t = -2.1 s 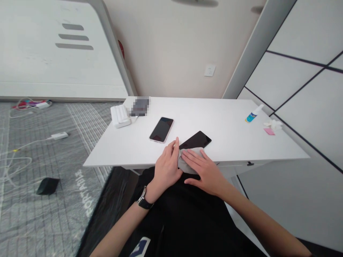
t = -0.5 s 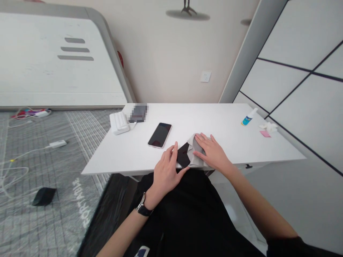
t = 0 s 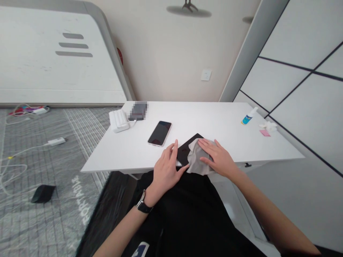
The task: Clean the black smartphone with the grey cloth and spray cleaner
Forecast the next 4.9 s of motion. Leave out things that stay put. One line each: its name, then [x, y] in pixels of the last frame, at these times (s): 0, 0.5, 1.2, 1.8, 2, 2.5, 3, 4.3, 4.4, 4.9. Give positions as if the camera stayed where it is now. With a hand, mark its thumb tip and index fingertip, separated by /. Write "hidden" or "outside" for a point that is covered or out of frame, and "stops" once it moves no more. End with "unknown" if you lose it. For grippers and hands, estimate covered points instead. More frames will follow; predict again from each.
grey cloth: [199, 156] [192, 164] [195, 161] [194, 159] [192, 148] [187, 156] [187, 159] [188, 152] [186, 158] [192, 146]
right hand: [198, 159]/[196, 141] [190, 180]/[187, 155] [196, 167]/[193, 147] [195, 166]/[195, 145] [184, 157]/[189, 138] [179, 172]/[182, 146] [179, 177]/[178, 150] [180, 166]/[184, 143] [180, 177]/[178, 149] [184, 158]/[189, 138]

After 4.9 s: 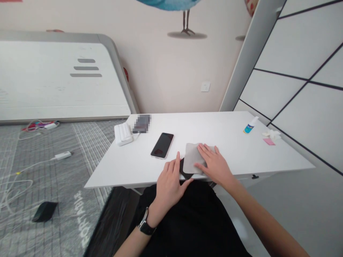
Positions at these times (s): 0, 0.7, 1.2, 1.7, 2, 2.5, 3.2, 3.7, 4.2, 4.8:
black smartphone: [189, 163] [189, 163] [195, 156] [189, 164] [189, 163] [195, 156] [195, 157] [189, 162] stops
grey cloth: [196, 158] [195, 158] [190, 171] [194, 157] [193, 157] [191, 168] [190, 169] [198, 160] [196, 158] [198, 157]
left hand: [190, 177]/[179, 152] [190, 177]/[179, 152] [186, 176]/[180, 152] [189, 177]/[180, 152] [188, 177]/[179, 152] [186, 177]/[179, 152] [186, 177]/[179, 152] [189, 176]/[179, 152] [191, 177]/[179, 153] [186, 176]/[181, 160]
right hand: [189, 170]/[193, 149] [189, 170]/[194, 150] [182, 190]/[181, 161] [186, 171]/[190, 151] [187, 172]/[190, 151] [182, 186]/[184, 157] [186, 195]/[184, 161] [194, 175]/[195, 152] [195, 161]/[199, 145] [200, 157]/[198, 143]

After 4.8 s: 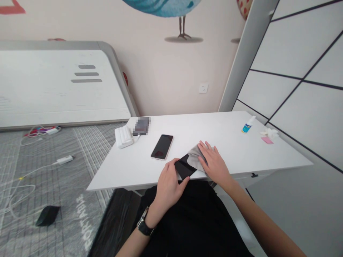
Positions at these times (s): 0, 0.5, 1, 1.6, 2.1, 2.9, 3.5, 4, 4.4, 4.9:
grey cloth: [197, 157] [191, 163] [191, 164] [194, 158] [188, 168] [187, 168] [199, 155] [182, 178] [182, 176] [194, 157]
left hand: [186, 176]/[180, 160] [183, 175]/[185, 174] [184, 175]/[187, 171] [184, 174]/[186, 169] [186, 177]/[188, 169] [187, 177]/[188, 174] [185, 173]/[187, 166] [181, 176]/[185, 178] [184, 175]/[184, 180] [184, 174]/[185, 171]
right hand: [199, 157]/[197, 144] [190, 164]/[184, 152] [191, 161]/[187, 158] [186, 172]/[189, 150] [184, 188]/[186, 153] [184, 191]/[182, 158] [189, 168]/[193, 146] [182, 195]/[179, 162] [184, 195]/[181, 157] [188, 172]/[190, 149]

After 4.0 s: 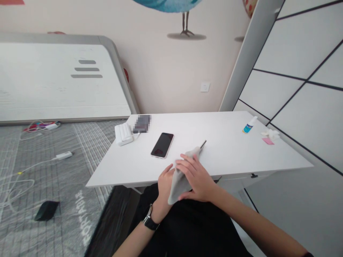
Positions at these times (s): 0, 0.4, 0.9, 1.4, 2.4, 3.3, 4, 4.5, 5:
grey cloth: [182, 176] [182, 175] [195, 155] [187, 166] [196, 153] [184, 171] [192, 164] [183, 174] [195, 157]
left hand: [181, 175]/[184, 177] [183, 174]/[183, 178] [184, 173]/[185, 169] [185, 174]/[186, 172] [185, 171]/[185, 171] [185, 174]/[184, 176] [186, 174]/[187, 167] [187, 176]/[188, 170] [185, 172]/[184, 173]
right hand: [181, 193]/[179, 160] [184, 193]/[181, 156] [188, 170]/[190, 147] [182, 187]/[183, 155] [189, 165]/[193, 144] [183, 193]/[182, 157] [185, 178]/[190, 149] [185, 189]/[184, 155] [189, 168]/[193, 144]

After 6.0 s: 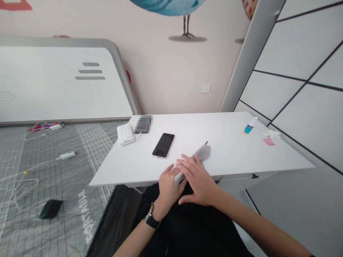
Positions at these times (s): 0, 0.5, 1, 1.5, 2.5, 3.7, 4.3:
grey cloth: [193, 162] [188, 168] [195, 153] [186, 162] [191, 161] [190, 162] [194, 155]
right hand: [180, 201]/[177, 162] [180, 198]/[175, 164] [186, 168]/[189, 148] [184, 173]/[182, 150] [183, 173]/[185, 151] [187, 160]/[182, 161] [190, 151]/[186, 155]

